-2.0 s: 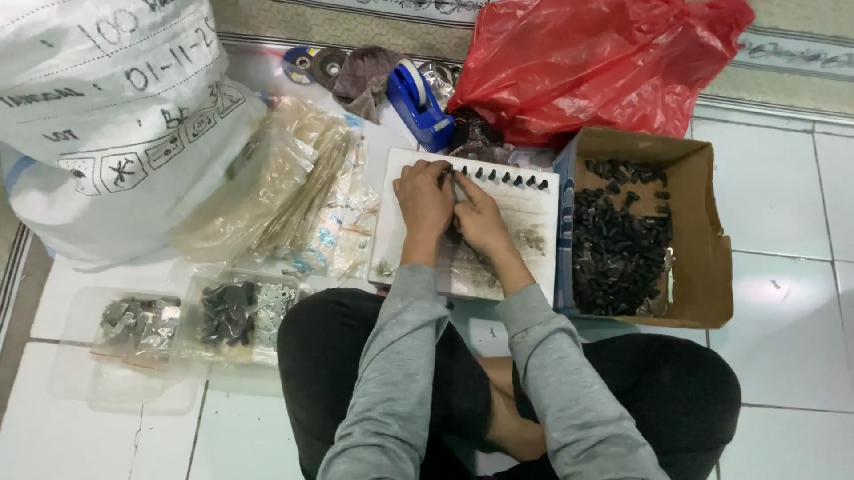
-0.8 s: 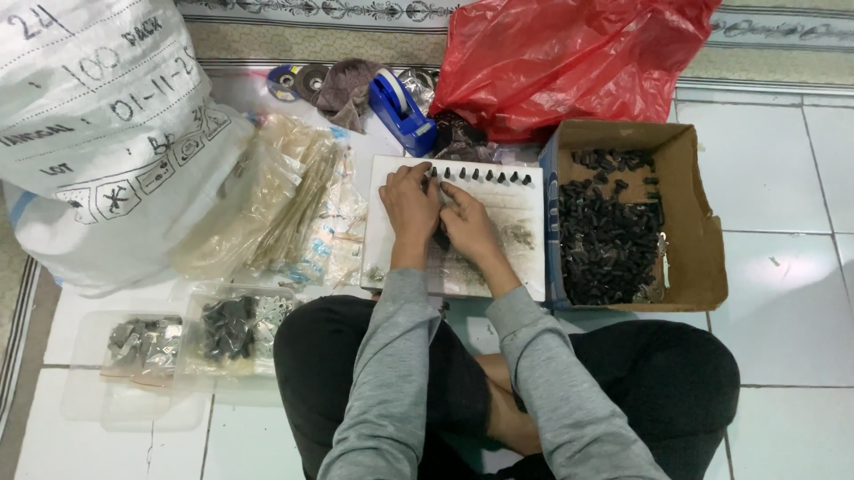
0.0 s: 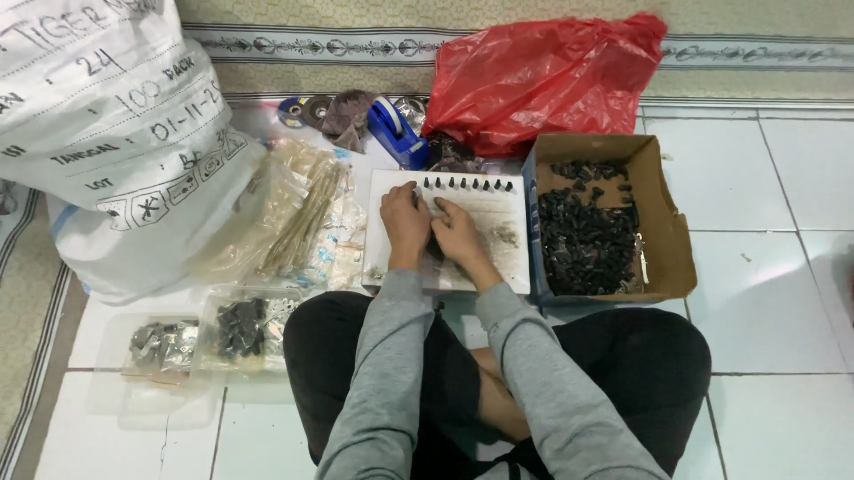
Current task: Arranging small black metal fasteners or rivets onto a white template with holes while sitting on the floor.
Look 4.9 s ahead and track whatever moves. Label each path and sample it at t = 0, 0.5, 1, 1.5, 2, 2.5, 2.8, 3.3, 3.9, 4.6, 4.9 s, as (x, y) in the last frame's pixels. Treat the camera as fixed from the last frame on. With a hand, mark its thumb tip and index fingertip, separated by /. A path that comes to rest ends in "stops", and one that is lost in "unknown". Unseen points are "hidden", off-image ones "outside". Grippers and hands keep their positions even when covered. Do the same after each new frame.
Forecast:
small black fastener: hidden hidden hidden hidden hidden hidden hidden hidden hidden (574, 225) (545, 234)
left hand: (419, 200)/(416, 185) (424, 216)/(423, 205) (444, 277)/(445, 267) (463, 306)/(465, 293) (512, 299)/(524, 290) (557, 235)/(557, 243) (547, 230)/(548, 244) (573, 242)/(581, 243) (578, 236)/(572, 234) (573, 227)/(568, 223) (541, 233)/(539, 232)
right hand: (438, 223)/(439, 202) (441, 234)/(447, 211) (463, 288)/(468, 263) (472, 346)/(479, 305) (504, 323)/(502, 318) (566, 258)/(561, 238) (567, 242)/(560, 243) (578, 234)/(578, 235) (595, 246)/(589, 237) (586, 228)/(577, 231) (549, 231)/(541, 236)

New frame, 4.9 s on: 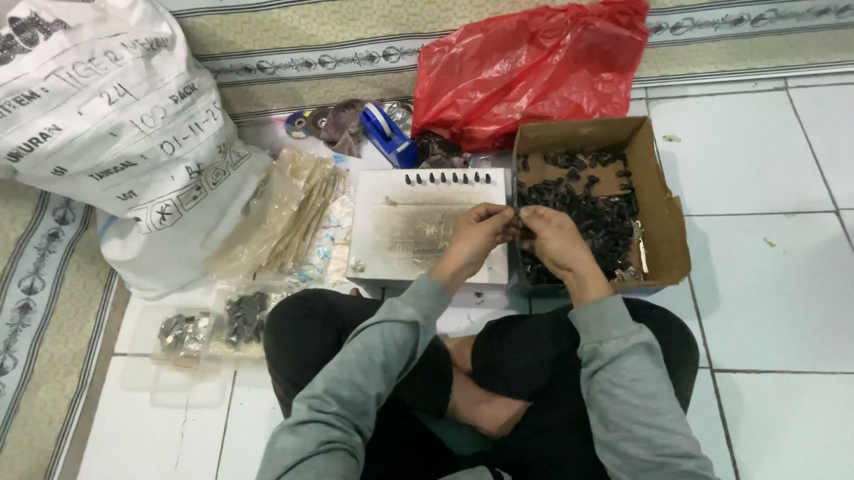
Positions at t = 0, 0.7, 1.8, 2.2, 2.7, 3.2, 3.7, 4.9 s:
small black fastener: (516, 213) (426, 195) (435, 198) (438, 193) (392, 186) (390, 180) (405, 173) (395, 167)
left hand: (510, 213)/(511, 212) (413, 202)/(420, 199) (427, 198)/(433, 193) (431, 196)/(438, 190) (386, 189)/(379, 171) (390, 181)/(388, 174) (404, 183)/(401, 176) (393, 176)/(391, 172)
right hand: (520, 211)/(515, 216) (437, 196)/(432, 199) (443, 203)/(437, 209) (446, 195)/(442, 197) (403, 176)/(406, 178) (404, 198)/(406, 193) (413, 202)/(404, 183) (406, 171)/(400, 165)

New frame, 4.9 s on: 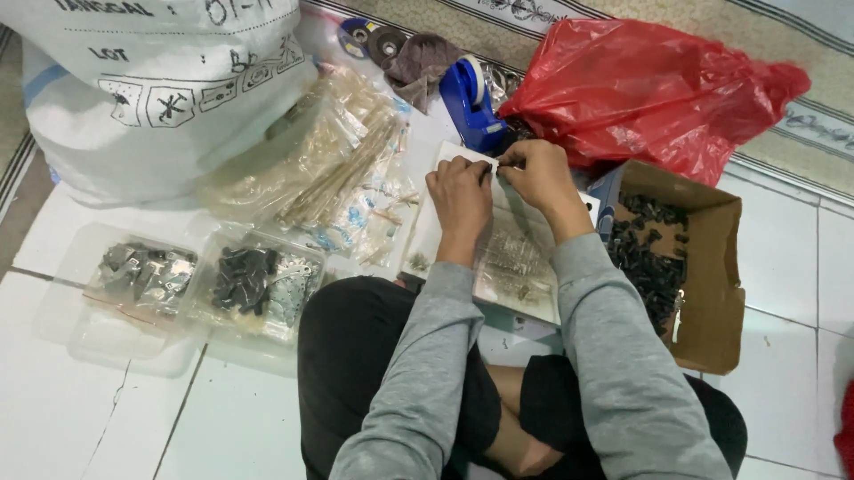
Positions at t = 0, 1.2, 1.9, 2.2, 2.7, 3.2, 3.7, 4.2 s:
left hand: (489, 174)/(488, 168) (483, 178)/(482, 165) (599, 295)/(609, 280) (624, 309)/(631, 302) (602, 290)/(594, 291) (620, 287)/(618, 281) (639, 284)/(631, 277) (664, 291)/(655, 286)
right hand: (506, 174)/(502, 165) (538, 173)/(531, 153) (640, 325)/(644, 317) (641, 315)/(631, 301) (659, 303)/(644, 285) (642, 288)/(630, 291) (651, 293)/(638, 294) (651, 280)/(643, 280)

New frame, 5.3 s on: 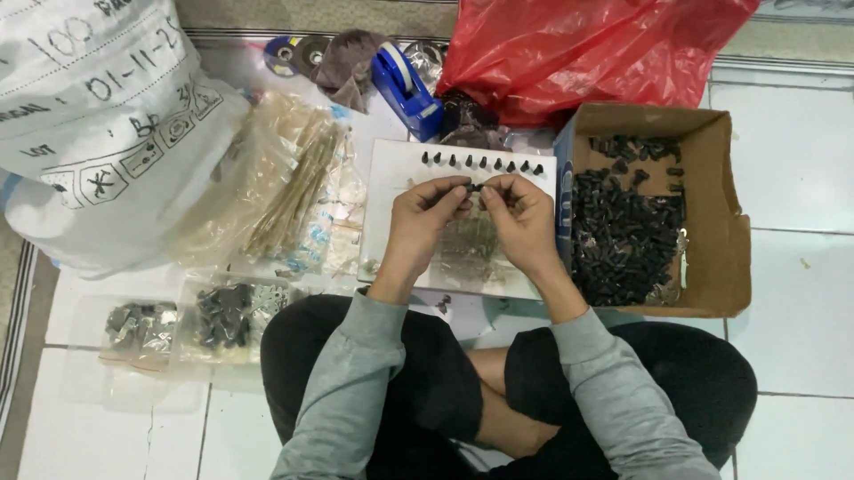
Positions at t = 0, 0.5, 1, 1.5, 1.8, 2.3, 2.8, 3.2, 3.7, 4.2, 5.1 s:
small black fastener: (474, 188) (481, 194) (484, 199) (477, 192) (484, 194) (485, 204) (424, 175) (397, 157) (405, 158) stops
left hand: (461, 190)/(465, 183) (469, 195)/(473, 189) (475, 196)/(481, 190) (468, 193)/(472, 184) (476, 202)/(481, 185) (482, 211)/(488, 199) (426, 183)/(425, 171) (402, 159)/(400, 150) (408, 165)/(403, 155) (397, 180)/(389, 167) (527, 314)/(533, 297)
right hand: (486, 190)/(481, 193) (491, 193)/(486, 200) (494, 205)/(487, 209) (485, 195)/(480, 195) (492, 197)/(488, 203) (492, 208)/(487, 210) (442, 206)/(438, 184) (420, 212)/(415, 179) (417, 213)/(413, 178) (417, 221)/(419, 186) (546, 319)/(533, 301)

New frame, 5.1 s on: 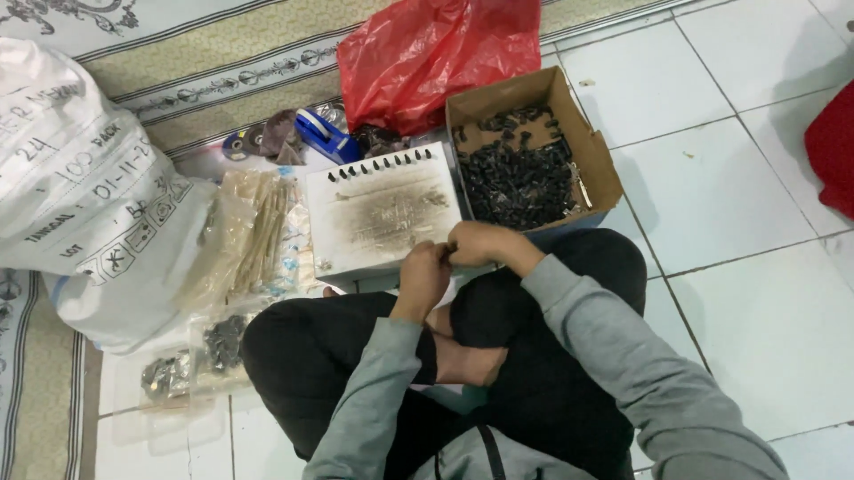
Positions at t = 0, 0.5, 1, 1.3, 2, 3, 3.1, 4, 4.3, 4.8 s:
small black fastener: hidden hidden hidden hidden hidden (526, 170) (524, 167) (439, 186) (396, 199) (397, 198)
left hand: (447, 262)/(448, 249) (498, 185)/(501, 187) (501, 194)/(503, 191) (497, 192)/(499, 193) (504, 184)/(503, 178) (517, 174)/(517, 178) (516, 170)/(514, 177) (392, 203)/(396, 202) (379, 214)/(382, 210) (391, 208)/(391, 200)
right hand: (456, 258)/(451, 252) (523, 184)/(514, 177) (524, 192)/(523, 182) (524, 193)/(526, 184) (533, 192)/(534, 188) (531, 170)/(531, 176) (530, 169)/(529, 172) (447, 186)/(445, 192) (407, 199)/(405, 207) (410, 198)/(409, 206)

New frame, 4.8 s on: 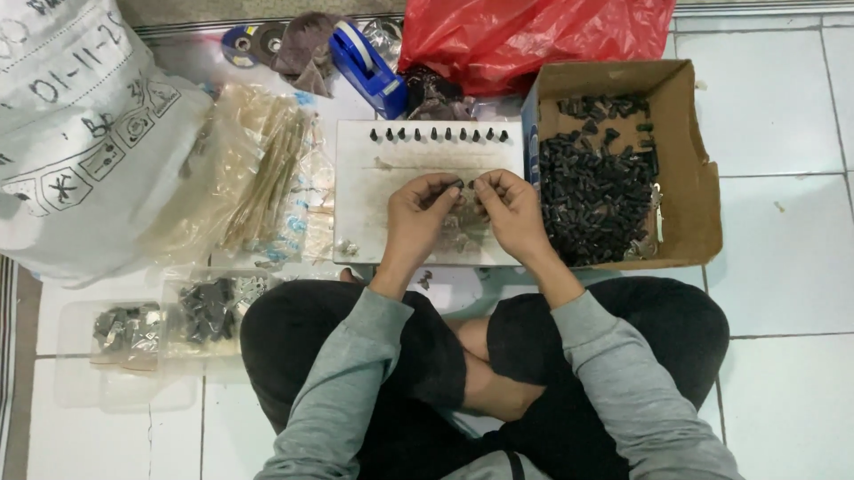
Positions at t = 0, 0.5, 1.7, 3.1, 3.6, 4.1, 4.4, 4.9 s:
small black fastener: (470, 184) (470, 187) (477, 187) (518, 149) (507, 146) stops
left hand: (455, 192)/(455, 180) (460, 194)/(462, 183) (472, 196)/(474, 182) (502, 179)/(503, 149) (535, 197)/(537, 184) (608, 186)/(610, 182) (611, 177)/(621, 169) (604, 170)/(600, 164)
right hand: (479, 182)/(474, 190) (480, 185)/(476, 194) (481, 194)/(481, 196) (523, 162)/(526, 151) (567, 183)/(574, 170) (634, 185)/(623, 174) (626, 181)/(619, 178) (631, 174)/(624, 186)

